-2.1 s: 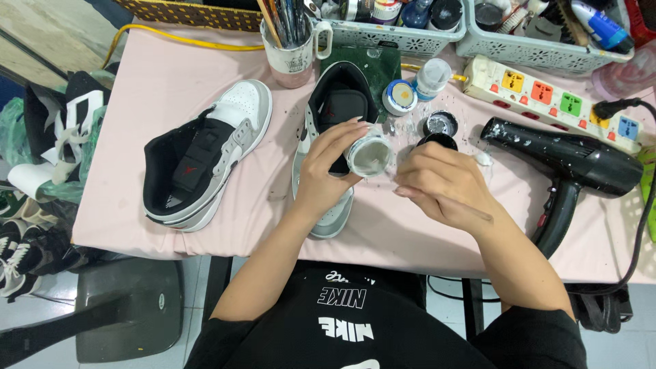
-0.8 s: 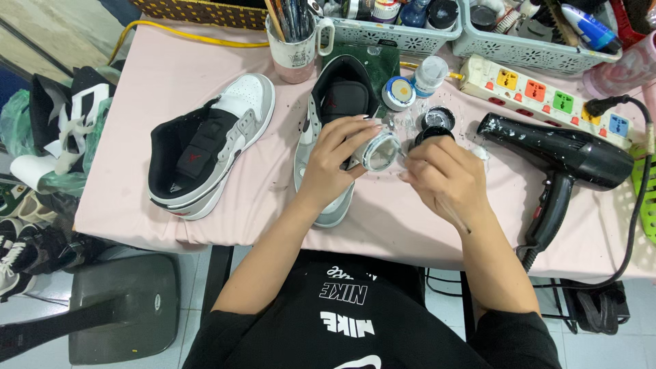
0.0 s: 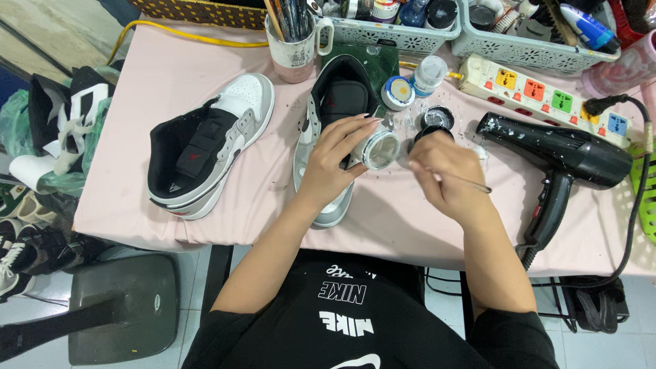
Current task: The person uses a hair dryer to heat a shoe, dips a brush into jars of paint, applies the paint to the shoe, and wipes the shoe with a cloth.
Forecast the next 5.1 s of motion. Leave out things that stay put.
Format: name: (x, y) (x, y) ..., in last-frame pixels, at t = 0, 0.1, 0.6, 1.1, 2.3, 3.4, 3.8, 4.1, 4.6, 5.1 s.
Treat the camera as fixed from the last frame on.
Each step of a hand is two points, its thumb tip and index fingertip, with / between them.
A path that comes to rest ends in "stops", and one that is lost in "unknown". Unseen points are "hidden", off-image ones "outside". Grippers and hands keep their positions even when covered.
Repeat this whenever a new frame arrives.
small jar of grey paint: (377, 149) (377, 148) (405, 168) (404, 165) (405, 159) (404, 159) (403, 160) (396, 153) stops
thin paintbrush: (439, 173) (443, 184) (469, 183) (466, 176) (487, 185) (500, 183) (501, 187) (504, 186) (503, 185) (498, 181)
left hand: (370, 170)/(374, 125) (370, 170)/(374, 125) (398, 188)/(396, 145) (407, 184)/(381, 136) (395, 179)/(400, 140) (405, 179)/(383, 133) (405, 181)/(386, 134) (418, 192)/(385, 129) (336, 122)/(348, 110) (356, 135)/(343, 137)
right hand: (407, 165)/(414, 164) (409, 163)/(418, 163) (434, 168)/(444, 172) (437, 168)/(439, 174) (497, 174)/(490, 187) (530, 176)/(515, 183) (530, 181)/(512, 186) (534, 185)/(513, 187) (536, 186)/(511, 187) (530, 180)/(506, 181)

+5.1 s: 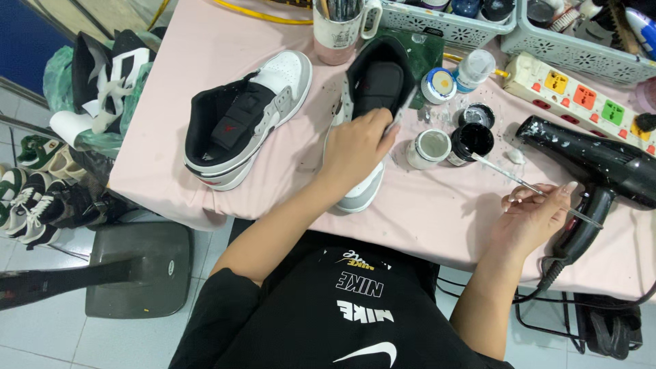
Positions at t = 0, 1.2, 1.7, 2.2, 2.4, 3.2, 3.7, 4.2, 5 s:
grey and white sneaker: (369, 118) (353, 112) (348, 104) (353, 109) (352, 110) (352, 110) (352, 110) (354, 111) (364, 113)
thin paintbrush: (536, 191) (492, 173) (474, 172) (450, 183) (426, 184) (412, 181) (419, 172) (541, 166) (518, 148)
left hand: (397, 125)/(383, 126) (347, 104)/(346, 99) (337, 100)/(338, 98) (357, 109)/(352, 108) (360, 110)/(354, 108) (359, 109)/(351, 108) (357, 109)/(350, 107) (352, 107)/(347, 104) (378, 106)/(357, 120)
right hand: (573, 194)/(544, 192) (510, 179)/(511, 182) (496, 176)/(495, 184) (462, 177)/(467, 188) (431, 178)/(441, 183) (414, 175)/(427, 178) (425, 165)/(438, 166) (571, 175)/(566, 180) (506, 179)/(504, 154)

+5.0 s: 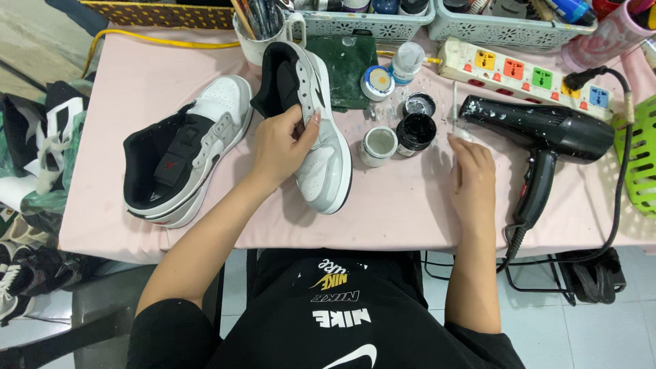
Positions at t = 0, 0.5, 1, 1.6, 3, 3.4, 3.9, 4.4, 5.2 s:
thin paintbrush: (455, 131) (408, 170) stops
black hair dryer: (546, 131) (551, 125) (532, 141) (513, 139) (517, 157) (502, 127) (491, 118) (486, 120) (501, 110)
right hand: (457, 159)/(450, 137) (525, 172)/(546, 176) (531, 180)/(543, 180) (506, 173)/(531, 150) (511, 170)/(536, 148) (506, 156)/(527, 127) (488, 154)/(507, 119) (467, 157)/(479, 116) (488, 156)/(514, 129)

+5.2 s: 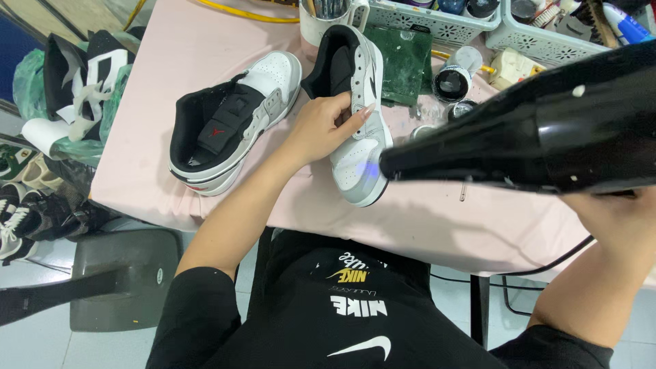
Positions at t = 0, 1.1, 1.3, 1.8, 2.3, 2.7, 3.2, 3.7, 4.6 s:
black hair dryer: (564, 128) (557, 143) (571, 143) (576, 207) (588, 153) (617, 146) (623, 149) (573, 166) (566, 156)
left hand: (368, 114)/(357, 116) (369, 114)/(358, 116) (368, 116)/(359, 116) (365, 115)/(355, 117) (371, 176)/(350, 120) (374, 175)/(346, 123) (374, 169)/(346, 121) (370, 133)/(354, 108) (368, 136)/(359, 104)
right hand: (543, 173)/(578, 150) (543, 181)/(571, 158) (556, 188)/(586, 167) (588, 216)/(621, 201) (595, 204)/(609, 203) (589, 195)/(602, 201) (583, 195)/(604, 196) (578, 207)/(590, 206) (565, 192)/(585, 189)

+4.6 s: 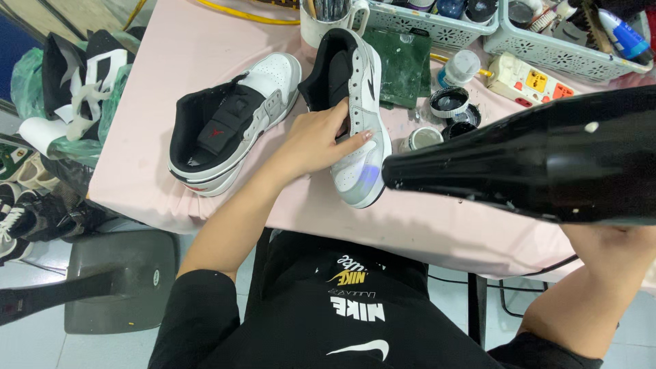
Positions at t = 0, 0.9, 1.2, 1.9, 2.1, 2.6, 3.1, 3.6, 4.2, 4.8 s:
grey and white sneaker: (232, 125) (232, 125) (232, 125) (232, 125) (232, 125) (232, 125) (232, 125) (233, 121) (272, 107) (228, 118)
black hair dryer: (564, 159) (593, 126) (596, 147) (563, 163) stops
left hand: (369, 138)/(360, 105) (368, 126)/(349, 118) (363, 120)/(352, 114) (352, 124)/(342, 109) (305, 126)/(296, 110) (369, 160)/(349, 157) (336, 152)/(326, 144) (255, 134)/(231, 121) (235, 133)/(243, 120) (225, 177)/(219, 161)
right hand: (563, 195)/(583, 191) (575, 179)/(598, 179) (569, 189)/(601, 189) (344, 213)/(392, 143) (338, 210)/(386, 150) (355, 206)/(400, 158) (355, 201)/(404, 159) (354, 199)/(400, 159) (341, 205)/(390, 158) (321, 214)/(360, 166)

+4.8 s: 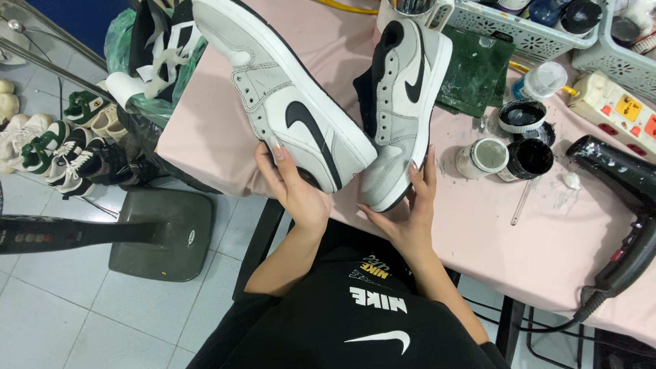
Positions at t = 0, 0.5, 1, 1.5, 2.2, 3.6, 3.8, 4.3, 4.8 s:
grey and white sneaker: (406, 113) (404, 112) (405, 110) (400, 108) (404, 111) (429, 109) (438, 114) (433, 117) (432, 123)
grey and white sneaker: (287, 97) (284, 112) (271, 128) (262, 132) (276, 126) (312, 89) stops
thin paintbrush: (526, 195) (526, 195) (526, 195) (526, 195) (526, 195) (526, 195) (526, 195) (565, 187) (623, 160)
left hand: (277, 153)/(274, 137) (264, 155)/(266, 137) (277, 180)/(276, 159) (281, 187)/(280, 167) (281, 180)/(275, 155) (436, 120)/(418, 110) (448, 129)/(435, 119) (445, 138)/(440, 124) (450, 153)/(445, 142)
right hand: (360, 207)/(411, 164) (358, 211)/(405, 164) (360, 210)/(393, 165) (359, 210)/(390, 158) (363, 206)/(408, 162) (484, 205)/(508, 191) (521, 199)/(543, 196) (568, 218)/(574, 209) outside

